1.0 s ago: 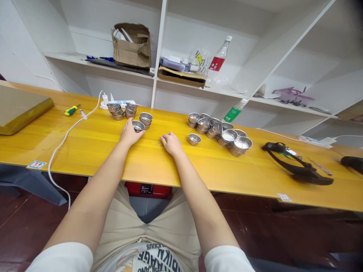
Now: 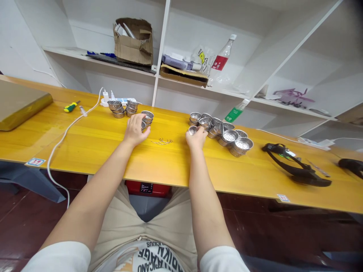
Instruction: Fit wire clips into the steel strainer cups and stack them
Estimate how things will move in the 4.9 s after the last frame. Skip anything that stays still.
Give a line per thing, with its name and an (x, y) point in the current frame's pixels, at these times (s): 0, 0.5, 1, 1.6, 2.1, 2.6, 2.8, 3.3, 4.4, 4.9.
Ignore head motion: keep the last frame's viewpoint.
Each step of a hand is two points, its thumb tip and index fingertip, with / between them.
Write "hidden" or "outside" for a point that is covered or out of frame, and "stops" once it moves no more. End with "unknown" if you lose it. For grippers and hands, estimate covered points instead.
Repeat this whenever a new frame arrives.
small steel strainer cup: (193, 131) (161, 132) (158, 133) (156, 134) (157, 135) (155, 134) (157, 135) (157, 134) (138, 120) (138, 120)
left hand: (149, 129)/(148, 117) (161, 140)/(163, 126) (157, 140)/(160, 126) (156, 140)/(161, 128) (156, 140)/(162, 130) (156, 140)/(159, 128) (156, 141)/(159, 129) (161, 141)/(158, 127) (143, 126)/(135, 115) (143, 127)/(135, 113)
right hand: (187, 133)/(195, 128) (158, 134)/(161, 139) (160, 135)/(163, 138) (157, 135)/(157, 142) (158, 134)/(159, 143) (163, 128)/(163, 139) (173, 121)/(169, 134) (176, 123)/(170, 133) (173, 124)/(169, 134) (169, 126)/(171, 135)

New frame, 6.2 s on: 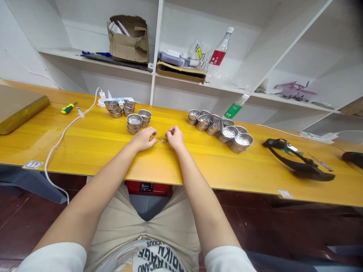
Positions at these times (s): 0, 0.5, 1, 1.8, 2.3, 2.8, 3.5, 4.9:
left hand: (154, 138)/(156, 136) (154, 139)/(156, 138) (153, 140)/(156, 138) (158, 144)/(158, 135) (152, 141)/(155, 136) (152, 139)/(155, 136) (152, 138)/(155, 138) (155, 139)/(157, 138)
right hand: (168, 132)/(169, 131) (170, 134)/(168, 131) (169, 134)/(166, 133) (163, 137)/(159, 136) (163, 140)/(158, 139) (163, 144)/(159, 139) (162, 141)/(160, 143) (157, 141)/(158, 142)

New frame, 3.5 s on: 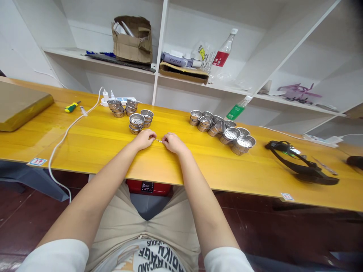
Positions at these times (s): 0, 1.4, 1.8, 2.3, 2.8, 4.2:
right hand: (164, 141)/(162, 143) (159, 141)/(159, 142) (158, 141)/(159, 141) (164, 133)/(162, 134) (166, 127)/(162, 132) (168, 142)/(166, 142)

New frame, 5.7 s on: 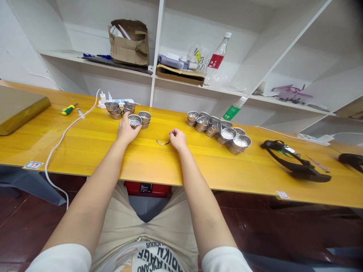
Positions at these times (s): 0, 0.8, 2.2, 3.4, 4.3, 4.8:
small steel strainer cup: (134, 121) (154, 133) (154, 134) (155, 135) (157, 136) (157, 136)
left hand: (140, 126)/(131, 112) (158, 139)/(154, 124) (158, 139)/(153, 124) (154, 141)/(155, 125) (156, 141)/(161, 128) (156, 141)/(161, 129)
right hand: (172, 134)/(169, 135) (167, 144)/(166, 143) (163, 144)/(163, 145) (168, 128)/(169, 128) (162, 127)/(164, 134) (162, 126)/(164, 134)

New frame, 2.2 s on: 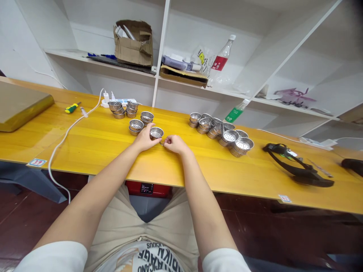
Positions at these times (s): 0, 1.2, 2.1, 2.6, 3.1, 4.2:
left hand: (160, 139)/(156, 125) (156, 141)/(158, 125) (159, 141)/(164, 128) (159, 142)/(164, 129) (160, 142)/(161, 129) (163, 149)/(163, 133)
right hand: (166, 145)/(165, 145) (171, 129)/(171, 128) (165, 127)/(166, 134) (165, 126)/(166, 134) (163, 127)/(165, 136) (161, 132)/(165, 138)

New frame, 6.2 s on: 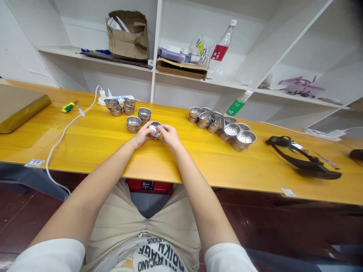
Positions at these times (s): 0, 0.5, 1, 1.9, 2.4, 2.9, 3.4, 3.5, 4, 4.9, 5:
small steel strainer cup: (155, 130) (152, 131) (152, 131) (152, 132) (153, 131) (175, 125) (171, 122) stops
steel strainer cup: (145, 113) (145, 113) (145, 113) (145, 113) (145, 113) (145, 113) (145, 113) (146, 113) (148, 104) (148, 117) (154, 121)
left hand: (154, 132)/(156, 123) (150, 123)/(157, 126) (150, 123)/(157, 126) (152, 124)/(155, 125) (150, 123)/(155, 125) (152, 124)/(153, 125) (149, 121)/(148, 113) (151, 119)/(149, 112) (152, 111)/(152, 110) (152, 124)/(148, 122) (156, 129)/(152, 127)
right hand: (156, 126)/(156, 130) (154, 127)/(156, 127) (156, 128)/(156, 126) (152, 132)/(152, 132) (156, 130)/(160, 130) (177, 126)/(182, 127) (178, 127)/(181, 127) (177, 128)/(179, 128) (172, 129)/(173, 129) (164, 143)/(164, 144) (164, 142)/(163, 144)

